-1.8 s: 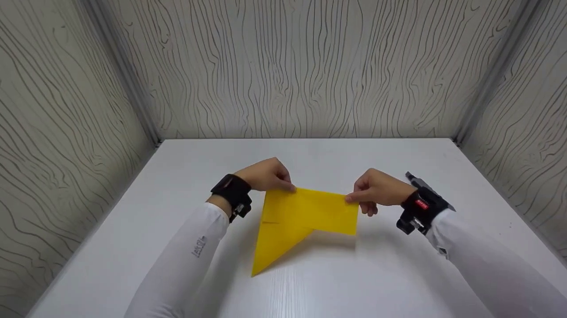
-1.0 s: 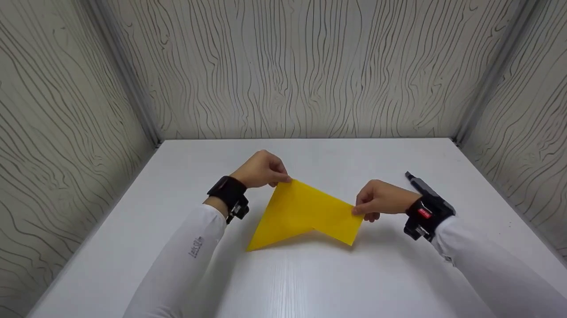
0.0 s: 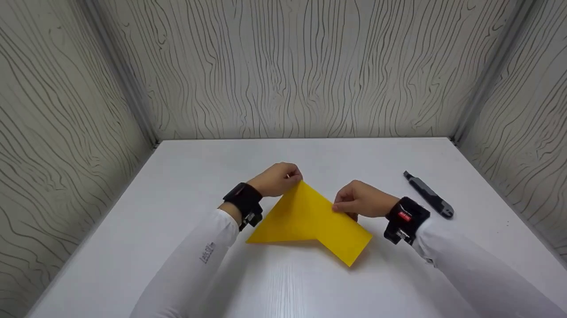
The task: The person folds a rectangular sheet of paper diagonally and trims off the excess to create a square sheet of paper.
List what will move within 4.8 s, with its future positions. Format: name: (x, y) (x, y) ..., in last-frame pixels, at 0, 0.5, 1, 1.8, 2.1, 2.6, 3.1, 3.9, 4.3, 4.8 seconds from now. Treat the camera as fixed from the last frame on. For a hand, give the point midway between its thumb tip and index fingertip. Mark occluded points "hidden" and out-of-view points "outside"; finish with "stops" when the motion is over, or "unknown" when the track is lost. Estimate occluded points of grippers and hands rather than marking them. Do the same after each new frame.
folded yellow paper: (311, 218) (302, 215) (298, 216) (318, 198) (317, 201) (316, 205) (316, 206) (314, 209) (312, 207) (307, 203)
black and gray utility knife: (429, 194) (429, 194) (429, 194) (429, 194) (429, 194) (429, 194) (429, 194) (425, 190) (423, 190) (405, 197)
left hand: (307, 188) (298, 184) (296, 190) (300, 203) (313, 212) (316, 216) (315, 218) (314, 219) (311, 219) (302, 215)
right hand: (340, 219) (345, 224) (349, 225) (358, 226) (359, 234) (357, 240) (378, 217) (432, 196) (433, 202) (417, 210)

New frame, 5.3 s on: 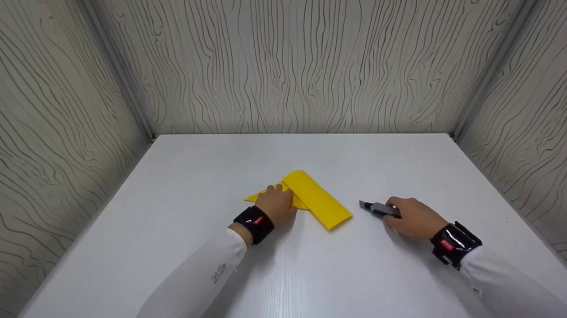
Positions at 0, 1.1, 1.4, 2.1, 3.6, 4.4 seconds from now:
black and gray utility knife: (388, 211) (370, 234) (370, 228) (378, 226) (371, 227) (372, 224)
left hand: (298, 212) (297, 210) (300, 208) (312, 210) (325, 211) (327, 212)
right hand: (392, 223) (371, 245) (371, 241) (380, 239) stops

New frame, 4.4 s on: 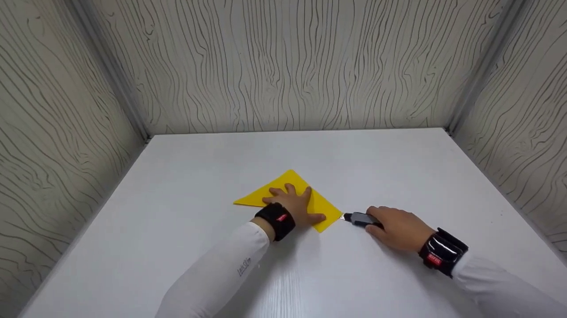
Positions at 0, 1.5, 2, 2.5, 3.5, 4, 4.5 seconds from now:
black and gray utility knife: (369, 220) (367, 216) (365, 216) (363, 216) (363, 215) (361, 215) (359, 213)
right hand: (375, 234) (368, 225) (367, 224) (365, 224) stops

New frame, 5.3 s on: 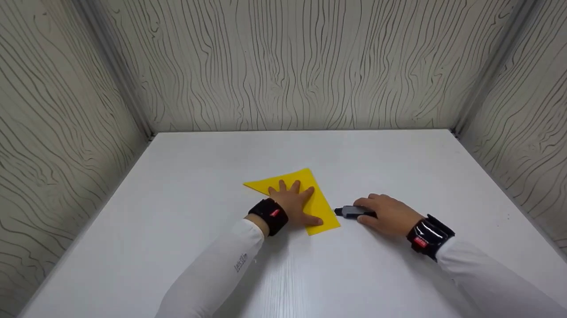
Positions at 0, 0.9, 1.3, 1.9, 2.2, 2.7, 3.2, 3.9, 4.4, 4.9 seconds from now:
black and gray utility knife: (361, 212) (358, 209) (357, 209) (357, 208) (355, 207) (354, 206) stops
right hand: (362, 220) (360, 218) (360, 217) (358, 216) (358, 215) (356, 214) stops

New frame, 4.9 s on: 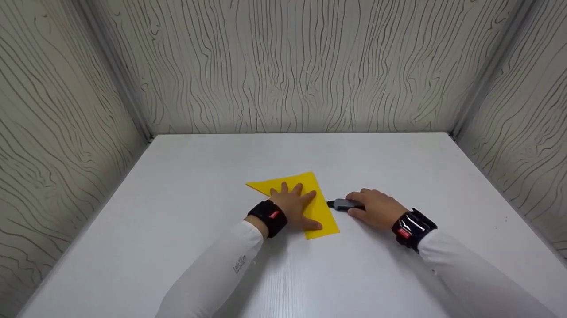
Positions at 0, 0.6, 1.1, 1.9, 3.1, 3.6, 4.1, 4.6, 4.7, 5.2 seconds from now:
left hand: (326, 215) (318, 213) stops

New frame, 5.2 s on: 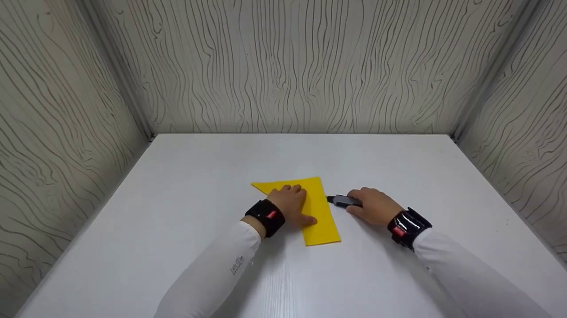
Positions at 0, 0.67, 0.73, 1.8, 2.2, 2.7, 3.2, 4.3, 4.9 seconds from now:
black and gray utility knife: (351, 202) (351, 201) (349, 200) (348, 197) (348, 196) (345, 194) stops
right hand: (354, 211) (353, 209) (353, 209) (351, 206) (351, 205) (349, 203) stops

